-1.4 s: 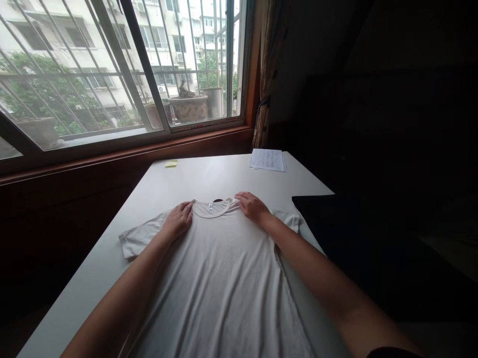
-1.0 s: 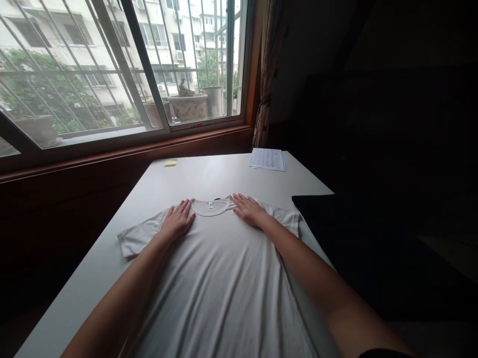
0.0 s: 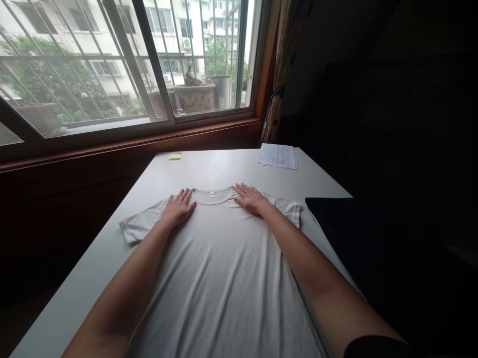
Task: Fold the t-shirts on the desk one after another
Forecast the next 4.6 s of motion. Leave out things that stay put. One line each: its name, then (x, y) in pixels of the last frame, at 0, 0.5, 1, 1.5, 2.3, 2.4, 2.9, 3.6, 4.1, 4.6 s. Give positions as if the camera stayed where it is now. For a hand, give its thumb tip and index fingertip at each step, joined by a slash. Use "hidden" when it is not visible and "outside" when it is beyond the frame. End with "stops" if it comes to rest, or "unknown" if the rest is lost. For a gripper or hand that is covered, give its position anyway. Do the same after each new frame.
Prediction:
white t-shirt: (219, 264) (220, 258) (220, 252) (219, 251) (221, 261) (221, 261) (226, 264) (228, 262) stops

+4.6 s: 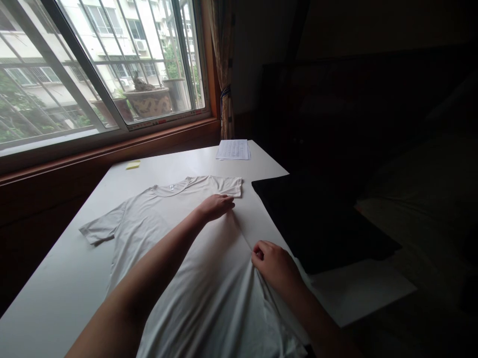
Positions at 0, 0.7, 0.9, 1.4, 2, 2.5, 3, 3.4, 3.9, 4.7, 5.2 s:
left hand: (230, 206)/(228, 211) (229, 207)/(233, 206) (230, 217)/(233, 213) (232, 229)/(239, 215) (229, 217)/(235, 204) (244, 231)/(249, 228) (248, 227)/(246, 228) (250, 225)/(249, 227) (249, 237)/(253, 229) (243, 241)/(252, 226) (232, 209)/(232, 196)
right hand: (257, 254)/(256, 259) (256, 248)/(254, 253) (256, 248)/(255, 251) (257, 252)/(256, 255) (268, 267)/(266, 267) (278, 269)/(279, 276) (284, 282)/(281, 273) (293, 294)/(292, 293) (305, 301)/(306, 309) (265, 277)/(255, 255) (266, 292)/(260, 260)

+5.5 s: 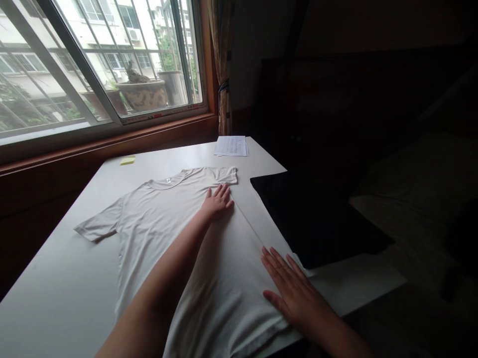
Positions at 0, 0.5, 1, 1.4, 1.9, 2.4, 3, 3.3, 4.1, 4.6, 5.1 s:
white t-shirt: (191, 241) (193, 240) (193, 241) (194, 241) (194, 241) (194, 241) (195, 244) (196, 248) (185, 255) (181, 245) (180, 243)
left hand: (233, 201)/(232, 189) (233, 202)/(233, 188) (243, 225)/(247, 213) (246, 217)/(248, 203) (250, 225)/(252, 211) (251, 225)/(250, 209) (246, 239)/(254, 222) (179, 258)/(188, 237) (119, 238)/(123, 225) (123, 223)/(125, 212) (125, 224)/(125, 212)
right hand: (265, 290)/(261, 258) (267, 290)/(262, 258) (271, 280)/(260, 258) (274, 281)/(259, 262) (282, 275)/(269, 267) (285, 273)/(280, 281) (282, 278)/(294, 301) (282, 280)/(297, 303) (182, 330)/(170, 299) outside/(119, 350) outside

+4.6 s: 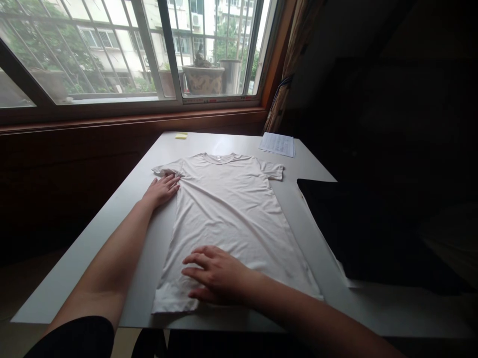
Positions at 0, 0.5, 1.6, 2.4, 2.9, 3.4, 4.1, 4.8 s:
white t-shirt: (227, 217) (226, 215) (229, 223) (227, 229) (226, 225) (227, 224) (228, 227) (227, 231)
left hand: (179, 186)/(179, 177) (180, 187)/(179, 177) (177, 304)/(171, 297) (159, 314)/(164, 305) (149, 326)/(159, 323) (148, 325)/(156, 329) (138, 328)/(144, 335) (166, 252)/(169, 233)
right hand: (189, 300)/(183, 273) (182, 302)/(191, 300) (196, 297)/(200, 292) (208, 312)/(205, 319) (218, 313)/(211, 317) (252, 308)/(246, 303) (304, 310)/(299, 318) (280, 264)/(269, 259)

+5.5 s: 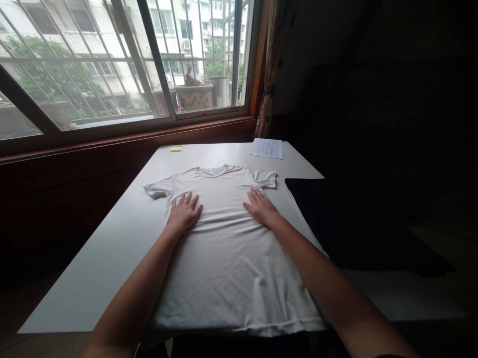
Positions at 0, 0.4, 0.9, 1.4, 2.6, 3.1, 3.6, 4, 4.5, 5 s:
white t-shirt: (221, 234) (221, 241) (222, 243) (224, 256) (217, 250) (219, 241) (220, 240) (219, 243) (215, 240) (212, 237)
left hand: (201, 205)/(197, 196) (201, 213)/(197, 201) (202, 216)/(197, 204) (203, 234)/(199, 219) (198, 190)/(194, 182) (199, 186)/(193, 178) (200, 186)/(193, 178) unknown
right hand: (245, 203)/(249, 192) (242, 211)/(248, 198) (238, 202)/(243, 190) (243, 216)/(246, 201) (225, 188)/(226, 179) (224, 186)/(227, 177) (241, 181)/(240, 175) (250, 176)/(250, 171) (262, 186)/(263, 182) (262, 183)/(270, 178)

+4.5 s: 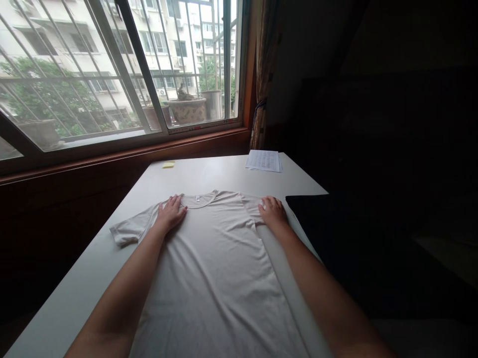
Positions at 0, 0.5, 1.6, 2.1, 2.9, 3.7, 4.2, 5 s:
white t-shirt: (211, 275) (207, 274) (204, 270) stops
left hand: (185, 207)/(181, 197) (260, 247)/(259, 226) unknown
right hand: (261, 206)/(261, 200) (260, 202)/(269, 195) (271, 195)/(276, 185) (267, 188)/(272, 178) (245, 194)/(242, 193) (250, 224)/(254, 219) (250, 225)/(255, 220) (249, 227)/(250, 219)

